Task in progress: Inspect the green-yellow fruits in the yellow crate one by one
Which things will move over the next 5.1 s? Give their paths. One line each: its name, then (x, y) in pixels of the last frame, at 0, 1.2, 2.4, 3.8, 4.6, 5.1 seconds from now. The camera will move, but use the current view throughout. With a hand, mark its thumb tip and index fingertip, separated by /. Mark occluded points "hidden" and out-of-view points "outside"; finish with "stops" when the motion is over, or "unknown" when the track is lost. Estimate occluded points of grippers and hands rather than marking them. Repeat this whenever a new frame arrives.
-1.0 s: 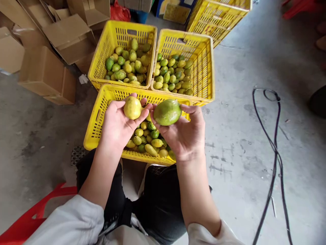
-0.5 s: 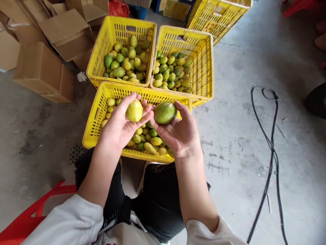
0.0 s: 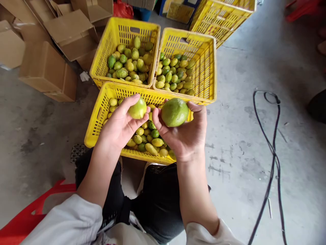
small yellow-green lemon: (137, 108) (130, 110) (136, 106) (130, 112) (133, 112) (136, 106)
large smooth green lemon: (175, 112) (169, 113) (168, 109) (170, 113) (163, 112) (165, 110)
left hand: (141, 95)/(138, 97) (131, 92)/(132, 94) (132, 93)/(136, 87) (137, 94)/(135, 94) (140, 94)/(138, 90) (132, 95)/(136, 88)
right hand: (185, 98)/(179, 98) (179, 102)/(174, 104) (178, 102)/(172, 100) (174, 96)/(172, 104) (167, 98)/(167, 99) (178, 92)/(171, 99)

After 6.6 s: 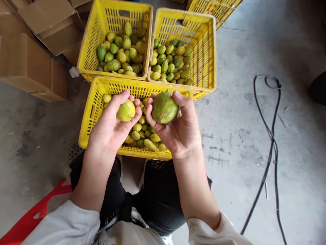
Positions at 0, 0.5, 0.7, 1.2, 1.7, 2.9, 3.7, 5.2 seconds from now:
small yellow-green lemon: (126, 110) (129, 101) (126, 109) (121, 104) (133, 108) (132, 107) (120, 116) (120, 109)
large smooth green lemon: (165, 108) (168, 98) (165, 108) (162, 102) (173, 110) (184, 118) (179, 107) (153, 112)
left hand: (129, 87)/(126, 86) (122, 87)/(126, 86) (131, 87)/(130, 91) (111, 93)/(118, 85) (129, 97)/(130, 93) (127, 96)/(126, 93) (128, 85)/(131, 89) (118, 91)/(116, 88)
right hand: (167, 89)/(171, 91) (179, 83)/(173, 89) (168, 89)/(172, 93) (179, 86)/(172, 91) (178, 85)/(173, 91) (196, 87)/(193, 101) (189, 85)/(181, 91) (157, 107)/(160, 103)

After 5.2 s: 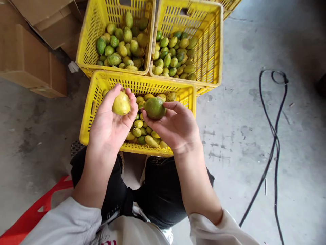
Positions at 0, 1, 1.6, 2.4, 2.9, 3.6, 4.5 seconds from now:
small yellow-green lemon: (121, 104) (112, 103) hidden hidden hidden hidden hidden
large smooth green lemon: (155, 108) (139, 54) stops
left hand: (119, 85)/(118, 82) (107, 89)/(105, 88) (102, 51)/(134, 20) (119, 84)/(128, 67) (105, 91)/(87, 85) (110, 101)/(95, 102) (160, 116)/(141, 117)
right hand: (160, 103)/(163, 98) (169, 83)/(168, 77) (166, 102)/(173, 97) (164, 100)/(170, 95) (195, 90)/(207, 86) (190, 90)/(205, 86) (120, 108)/(118, 104)

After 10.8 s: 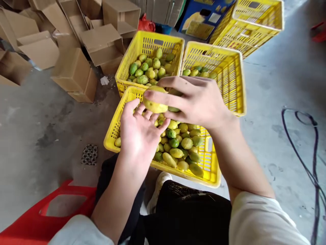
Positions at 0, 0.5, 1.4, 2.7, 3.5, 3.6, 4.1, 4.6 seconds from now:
round yellow lemon: (155, 100) (152, 109) (167, 135) (163, 134) (162, 132) (165, 133) (167, 130) (162, 127)
large rough pale-green lemon: (175, 99) (218, 80) (221, 145) (196, 138) (184, 134) (184, 135) (191, 130) (189, 127)
left hand: (137, 94)/(145, 95) (146, 91)/(155, 93) (173, 122)/(175, 125) (175, 132)/(164, 131) (170, 135)/(165, 133) (173, 134)/(171, 132) (173, 125)/(169, 128) (159, 119)/(166, 118)
right hand: (152, 108)/(143, 97) (229, 35)/(213, 62) (236, 131)/(208, 132) (198, 129)/(188, 131) (185, 125)/(177, 128) (189, 124)/(178, 127) (197, 125)/(184, 125) (196, 122)/(186, 121)

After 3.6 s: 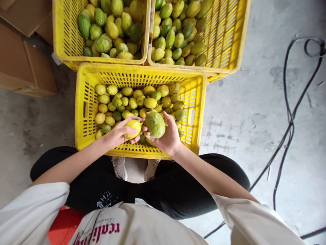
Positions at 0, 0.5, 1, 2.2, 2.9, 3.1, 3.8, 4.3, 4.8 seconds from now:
round yellow lemon: (132, 129) (134, 124) (128, 120) (126, 125) (130, 125) (132, 122) (130, 125) (130, 119) (131, 121)
large rough pale-green lemon: (155, 125) (160, 119) (159, 114) (163, 121) (160, 123) (158, 121) (160, 126) (155, 121) (155, 125)
left hand: (139, 130)/(140, 123) (138, 118)/(138, 119) (122, 113)/(132, 108) (130, 124)/(131, 116) (132, 120)/(136, 118) (130, 115)/(138, 114) (134, 115)/(135, 119) (126, 110)/(133, 111) (131, 109)/(137, 111)
right hand: (158, 110)/(148, 114) (163, 113)/(154, 111) (165, 106)/(155, 106) (166, 109)/(155, 109) (161, 110)/(155, 111) (165, 108)/(153, 109) (160, 116)/(155, 113) (164, 116)/(153, 109) (157, 117)/(148, 114)

